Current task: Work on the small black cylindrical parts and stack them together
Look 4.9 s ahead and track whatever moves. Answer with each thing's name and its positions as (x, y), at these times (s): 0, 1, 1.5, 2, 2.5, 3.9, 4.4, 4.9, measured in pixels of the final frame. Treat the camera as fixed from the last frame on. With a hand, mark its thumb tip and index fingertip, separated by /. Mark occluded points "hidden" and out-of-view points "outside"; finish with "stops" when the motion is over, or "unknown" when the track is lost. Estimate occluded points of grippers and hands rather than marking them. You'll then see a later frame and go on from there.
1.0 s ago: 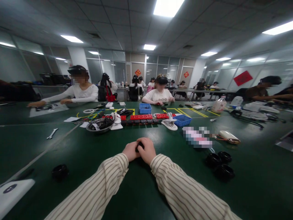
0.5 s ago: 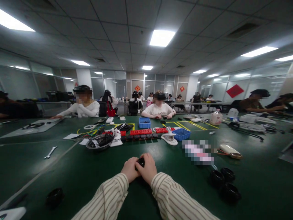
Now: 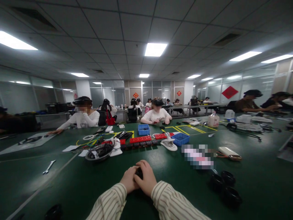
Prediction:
right hand: (137, 177)/(136, 166) (135, 176)/(136, 167) (138, 177)/(136, 174) (136, 173)/(138, 165) (138, 176)/(136, 176) (136, 175)/(136, 172) (137, 173)/(139, 172) (137, 174)/(137, 168)

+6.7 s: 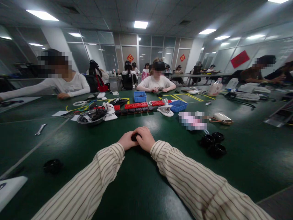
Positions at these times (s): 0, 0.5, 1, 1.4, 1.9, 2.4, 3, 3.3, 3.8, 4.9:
black cylindrical ring part: (135, 137) (139, 133) (137, 137) (139, 134) (137, 137) (139, 134) (136, 137) (138, 134) (139, 134) (150, 124)
black cylindrical threaded part: (135, 139) (137, 138) (135, 140) hidden hidden hidden hidden hidden (136, 139) (140, 136)
right hand: (137, 135)/(133, 135) (135, 132)/(139, 130) (137, 136)/(135, 137) (134, 134)/(137, 130) (137, 137)/(135, 137) (135, 133)/(137, 130) (137, 137)/(135, 138) (134, 134)/(136, 132) (136, 134)/(138, 133) (146, 125)/(148, 122)

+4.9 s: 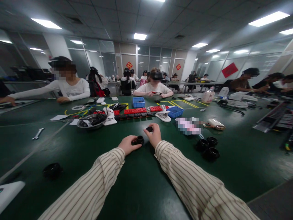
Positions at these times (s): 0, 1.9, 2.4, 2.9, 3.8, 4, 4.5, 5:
black cylindrical ring part: (149, 129) (240, 153) (224, 155) (222, 153) stops
black cylindrical threaded part: (139, 141) (149, 134) (149, 134) (149, 134) (146, 149) hidden hidden hidden
right hand: (145, 129)/(147, 126) (232, 150)/(234, 146) (228, 151)/(223, 144) (245, 150)/(236, 146) (147, 153)/(141, 149) (180, 189)/(168, 179) (254, 153)/(252, 152) unknown

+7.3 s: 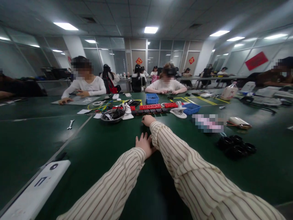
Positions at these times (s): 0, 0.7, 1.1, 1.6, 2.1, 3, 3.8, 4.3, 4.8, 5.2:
black cylindrical threaded part: (143, 120) (161, 150) (151, 138) (150, 138) (150, 139) (152, 140) (151, 141) (153, 139) (153, 142) (154, 140)
black cylindrical ring part: hidden (158, 153) (146, 142) (146, 142) (147, 142) (149, 144) (147, 143) (149, 142) (148, 144) (151, 142)
right hand: (141, 122)/(141, 120) (162, 152)/(162, 147) (149, 139)/(153, 137) (149, 139)/(151, 137) (150, 139)/(152, 137) (151, 141)/(150, 136) (155, 143)/(152, 144) (150, 142)/(153, 136) (154, 145)/(152, 143) (151, 142)/(153, 137)

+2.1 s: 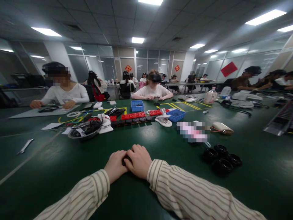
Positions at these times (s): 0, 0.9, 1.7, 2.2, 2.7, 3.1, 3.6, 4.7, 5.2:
black cylindrical threaded part: (126, 159) (128, 160) (126, 163) (130, 159) (129, 164) (131, 160) (130, 163) (129, 165) (134, 160)
black cylindrical ring part: (125, 162) (126, 165) (125, 164) (127, 162) (125, 165) (129, 162) (127, 165) (127, 167) (131, 166)
left hand: (127, 163)/(128, 160) (130, 171)/(131, 157) (129, 169)/(133, 161) (130, 165)/(129, 159) (130, 169)/(129, 165) (131, 166)/(130, 161) (130, 170)/(131, 161) (132, 171)/(130, 167) (139, 176)/(135, 158)
right hand: (125, 161)/(128, 156) (125, 164)/(125, 157) (131, 167)/(126, 169) (124, 165)/(129, 156) (130, 169)/(126, 167) (126, 164)/(129, 158) (133, 170)/(124, 163) (132, 168)/(127, 169) (128, 160)/(129, 153)

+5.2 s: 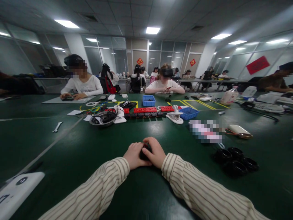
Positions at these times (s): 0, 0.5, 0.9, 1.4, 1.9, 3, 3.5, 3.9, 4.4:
left hand: (150, 164)/(147, 148) (151, 165)/(147, 147) (150, 164)/(146, 145) (151, 165)/(146, 144) (140, 144)/(138, 137) (133, 144)/(128, 127) (132, 140)/(127, 121) (130, 138)/(126, 119) (138, 137)/(130, 123)
right hand: (142, 149)/(142, 143) (145, 147)/(145, 142) (145, 149)/(145, 144) (148, 146)/(148, 140) (158, 137)/(157, 136) (167, 126)/(174, 121) (166, 120)/(178, 111) (164, 120)/(175, 111) (157, 127)/(159, 122)

